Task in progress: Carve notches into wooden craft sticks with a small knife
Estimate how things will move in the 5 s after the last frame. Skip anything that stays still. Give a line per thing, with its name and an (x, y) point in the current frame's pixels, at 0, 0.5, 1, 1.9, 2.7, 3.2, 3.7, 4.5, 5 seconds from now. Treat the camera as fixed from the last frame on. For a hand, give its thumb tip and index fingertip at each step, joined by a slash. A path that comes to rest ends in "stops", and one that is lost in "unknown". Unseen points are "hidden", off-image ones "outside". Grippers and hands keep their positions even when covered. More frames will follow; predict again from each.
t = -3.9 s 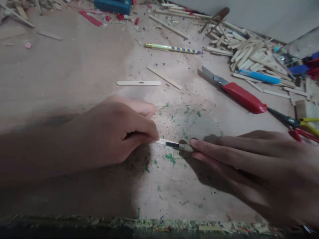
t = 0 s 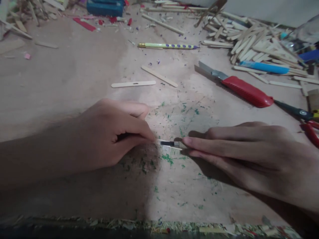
small wooden-handled carving knife: (180, 145) (182, 146) (182, 145) (182, 145) (180, 145) (181, 151) (187, 145) (198, 123) (202, 119)
flat wooden craft stick: (159, 143) (158, 141) (159, 141) (158, 141) (158, 141) (159, 141) (159, 140) (156, 134) (159, 108)
left hand: (151, 123)/(154, 146) (150, 125)/(151, 145) (147, 125)/(152, 146) (146, 126)/(153, 144) (148, 126)/(152, 146) (151, 125)/(152, 146) (147, 129)/(151, 147) (151, 121)/(149, 132) (137, 102)/(139, 112)
right hand: (197, 153)/(183, 147) (197, 147)/(186, 147) (197, 151)/(184, 152) (191, 163)/(179, 149) (192, 148)/(180, 146) (196, 152)/(182, 149) (199, 154)/(184, 138) (206, 122)/(202, 135) (211, 120)/(197, 122)

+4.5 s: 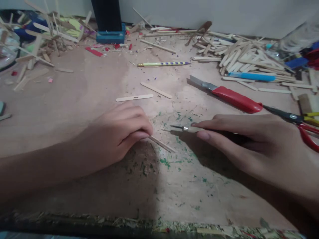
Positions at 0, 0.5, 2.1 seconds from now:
small wooden-handled carving knife: (191, 129) (195, 125) (175, 138)
flat wooden craft stick: (154, 139) (155, 117) (157, 140)
left hand: (149, 129)/(148, 138) (137, 113)/(139, 121) (143, 130)/(145, 144)
right hand: (197, 129)/(196, 140) (202, 126)/(191, 128) (177, 145)/(169, 147)

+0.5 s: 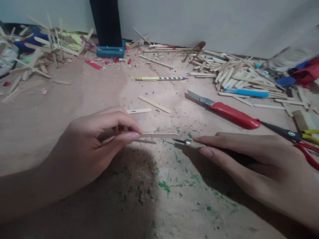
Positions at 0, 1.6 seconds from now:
small wooden-handled carving knife: (193, 144) (173, 159)
flat wooden craft stick: (152, 135) (153, 159)
left hand: (133, 130)/(135, 140) (139, 147)/(140, 164)
right hand: (200, 146)/(189, 146) (175, 169)/(166, 169)

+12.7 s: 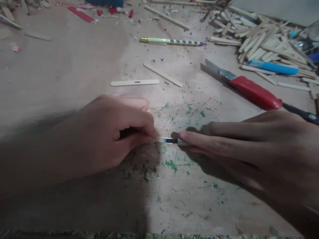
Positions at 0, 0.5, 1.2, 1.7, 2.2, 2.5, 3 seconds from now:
small wooden-handled carving knife: (182, 142) (183, 142) (183, 141) (186, 141) (183, 140) (182, 140) (189, 133)
left hand: (149, 128)/(152, 145) (147, 127)/(150, 144) (146, 126)/(154, 143) (147, 125)/(156, 143) (150, 123)/(154, 143) (148, 124)/(154, 143) (143, 116)/(157, 136)

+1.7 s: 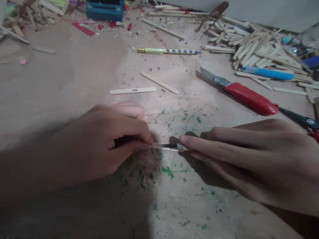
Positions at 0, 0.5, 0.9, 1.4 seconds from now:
small wooden-handled carving knife: (181, 147) (178, 146) (178, 146) (185, 139)
left hand: (144, 131)/(153, 148) (147, 129)/(151, 148) (145, 130)/(151, 149) (139, 123)/(154, 142)
right hand: (202, 151)/(178, 143) (198, 149)/(176, 142) (195, 148)/(176, 143) (202, 145)/(178, 139)

